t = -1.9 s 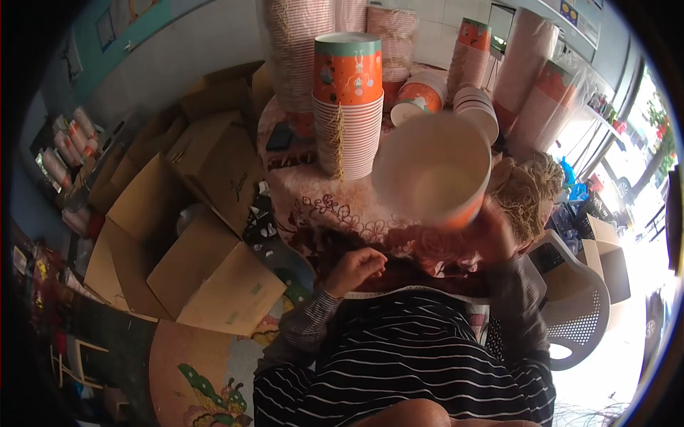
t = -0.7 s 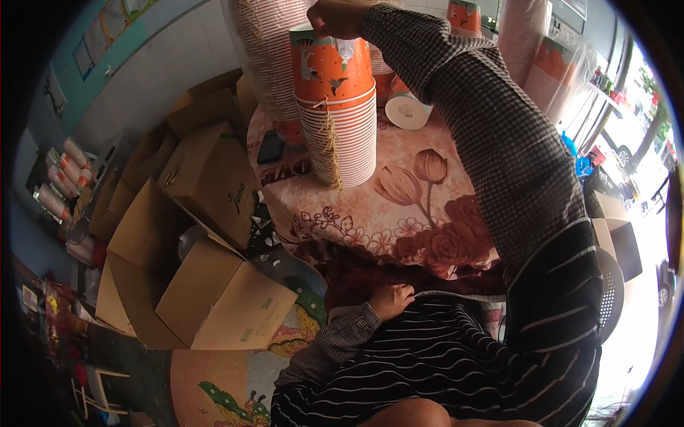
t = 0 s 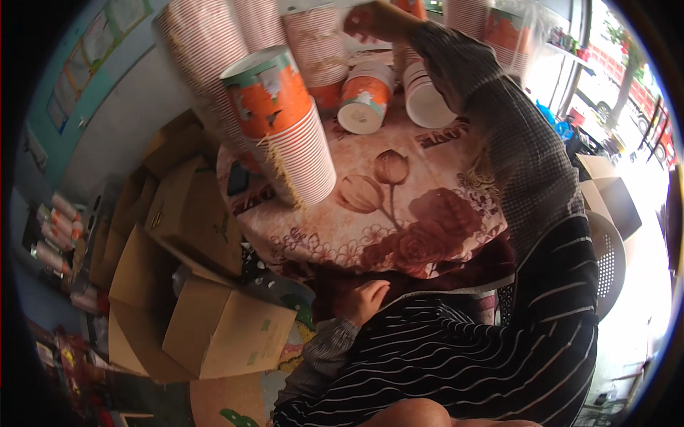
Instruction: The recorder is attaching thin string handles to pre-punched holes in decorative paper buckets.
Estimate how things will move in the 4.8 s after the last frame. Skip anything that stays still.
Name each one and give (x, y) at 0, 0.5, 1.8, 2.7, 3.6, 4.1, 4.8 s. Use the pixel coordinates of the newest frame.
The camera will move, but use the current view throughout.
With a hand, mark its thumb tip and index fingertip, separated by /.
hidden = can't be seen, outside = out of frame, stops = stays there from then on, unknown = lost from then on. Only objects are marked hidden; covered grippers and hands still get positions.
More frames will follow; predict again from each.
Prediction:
orange Halloween paper bucket: (363, 105) (363, 105) (374, 103) (395, 104) (391, 106) (392, 123) (403, 145)
left hand: (388, 287)/(388, 282) (386, 169)/(385, 161) (358, 131)/(338, 120) (388, 83)/(379, 73) (390, 82)/(380, 77) (388, 78)/(372, 70) (261, 199)/(256, 191)
right hand: (346, 31)/(345, 29) (417, 126)/(418, 125) (395, 139)/(397, 117) (411, 130)/(410, 128) (404, 133)/(407, 140) (407, 153)/(409, 160) (435, 173)/(440, 183)

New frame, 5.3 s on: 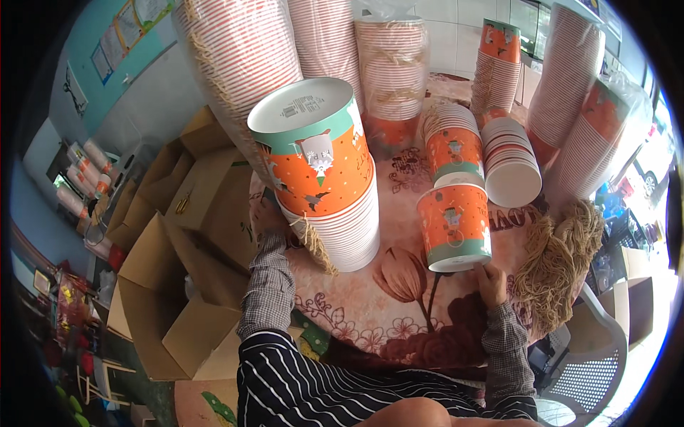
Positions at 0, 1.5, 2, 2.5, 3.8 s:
left hand: (282, 205)/(267, 201) (278, 212)/(263, 204) (275, 212)/(256, 206) (275, 209)/(251, 203) (272, 206)/(247, 198)

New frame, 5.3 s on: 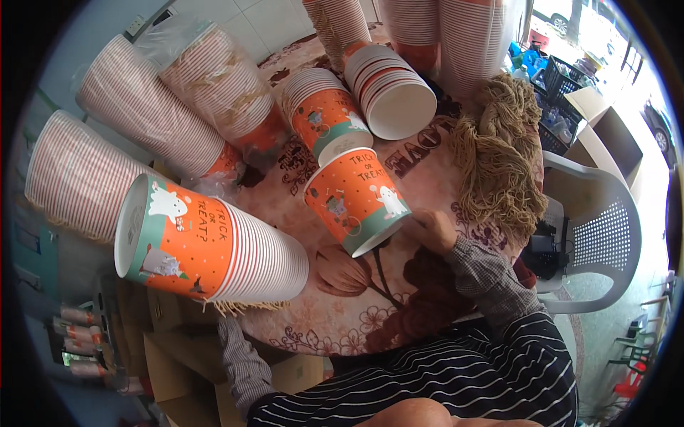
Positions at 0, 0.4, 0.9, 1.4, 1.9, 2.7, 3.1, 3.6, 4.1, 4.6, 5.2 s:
orange Halloween paper bucket: (358, 201) (363, 196) (388, 253) (345, 241) (382, 250) (381, 225) (374, 190) (359, 209) (364, 208) (354, 206) (328, 210)
left hand: (209, 291)/(212, 282) (298, 308)/(298, 297) (337, 259)/(361, 241) (301, 214)/(328, 192) (335, 203)/(365, 200) (334, 229)/(341, 213) (320, 208)/(326, 197) (292, 218)/(325, 192) (313, 227)/(322, 204) (327, 227)/(322, 234) (394, 240)/(386, 217)
right hand: (407, 222)/(409, 220) (414, 211)/(412, 203) (440, 269)/(435, 255) (405, 174)/(385, 177) (392, 183)/(380, 197) (411, 159)/(398, 170) (412, 160)/(401, 160) (396, 171)/(389, 172) (460, 136)/(459, 132) (452, 144)/(448, 128) (400, 237)/(399, 240)

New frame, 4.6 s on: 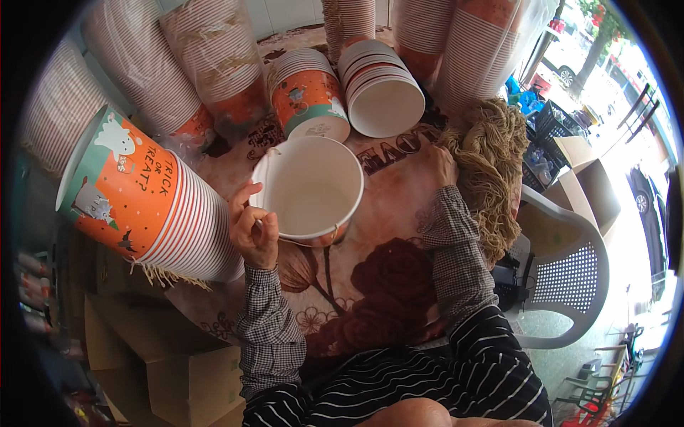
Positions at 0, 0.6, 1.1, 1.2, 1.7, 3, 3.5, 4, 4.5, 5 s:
orange Halloween paper bucket: (308, 191) (277, 182) stops
thin tan string: hidden (348, 224) (342, 215) (342, 213) (366, 210) (334, 218) (343, 210) (345, 216) (342, 220) (341, 213)
left hand: (274, 210)/(268, 218) (346, 237)/(341, 209) (340, 216)/(347, 215) (344, 215)/(355, 217) (358, 227)/(355, 229) (352, 223)/(352, 227) (322, 210)/(331, 223) (338, 215)/(344, 232) (344, 220)/(341, 221) (319, 210)/(339, 220)
right hand: (426, 153)/(425, 136) (353, 235)/(352, 238) (347, 203)/(344, 208) (349, 199)/(347, 203) (373, 173)/(371, 173) (339, 215)/(346, 224) (354, 209)/(352, 208) (355, 222)/(352, 220) (349, 221)/(352, 215) (352, 215)/(352, 213)

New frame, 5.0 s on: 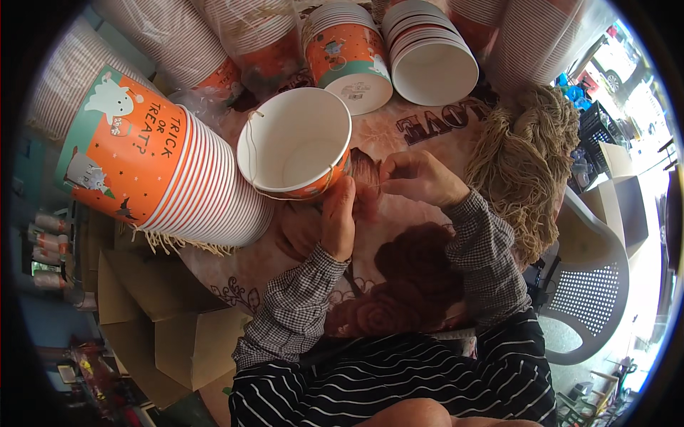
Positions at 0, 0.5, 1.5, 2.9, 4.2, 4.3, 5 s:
orange Halloween paper bucket: (434, 70) (434, 70) (434, 70) (439, 70) (386, 194) (352, 234) (361, 359)
thin tan string: (374, 184) (374, 190) (377, 198) (468, 105) (484, 103) (473, 134) (488, 327)
left hand: (350, 178)/(370, 191) (371, 187)/(373, 194) (372, 193)/(369, 190) (419, 59)/(417, 44) (327, 170)/(337, 143) (290, 221)/(300, 197) (364, 388)/(366, 382)
right hand: (386, 188)/(386, 186) (384, 191)/(381, 186) (384, 193)/(383, 191) (472, 104)/(470, 108) (485, 106)/(482, 108) (465, 137)/(462, 142) (418, 356)/(425, 344)

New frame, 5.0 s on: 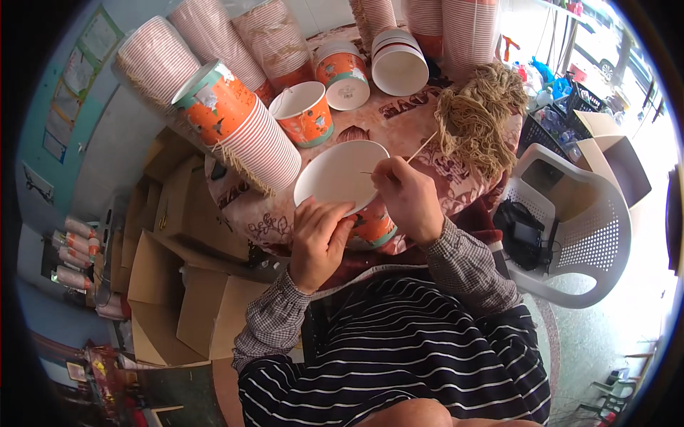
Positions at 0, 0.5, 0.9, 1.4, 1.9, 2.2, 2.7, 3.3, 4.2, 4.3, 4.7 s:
orange Halloween paper bucket: (346, 194) (358, 305) (352, 307) (356, 309) (367, 312) (365, 308) (368, 307) (365, 302) (366, 304) (366, 304) (372, 308)
thin tan string: (417, 152) (412, 219) (409, 226) (409, 226) (409, 228) (410, 226) (413, 223) (413, 222) (417, 223) stops
left hand: (350, 220)/(348, 204) (352, 284)/(353, 273) (355, 293)/(356, 282) (361, 293)/(363, 281) (362, 282)/(364, 271) (362, 285)/(366, 280) (369, 285)/(365, 283) (370, 285)/(362, 271) (368, 287)/(362, 267) (369, 287)/(363, 267) (359, 272)/(362, 260)
right hand: (379, 177)/(382, 171) (388, 287)/(388, 277) (387, 296)/(391, 291) (385, 295)/(385, 286) (387, 287)/(386, 283) (383, 288)/(381, 284) (383, 289)/(383, 280) (389, 289)/(391, 280) (389, 283)/(391, 275) (388, 283)/(390, 272) (390, 283)/(385, 266)

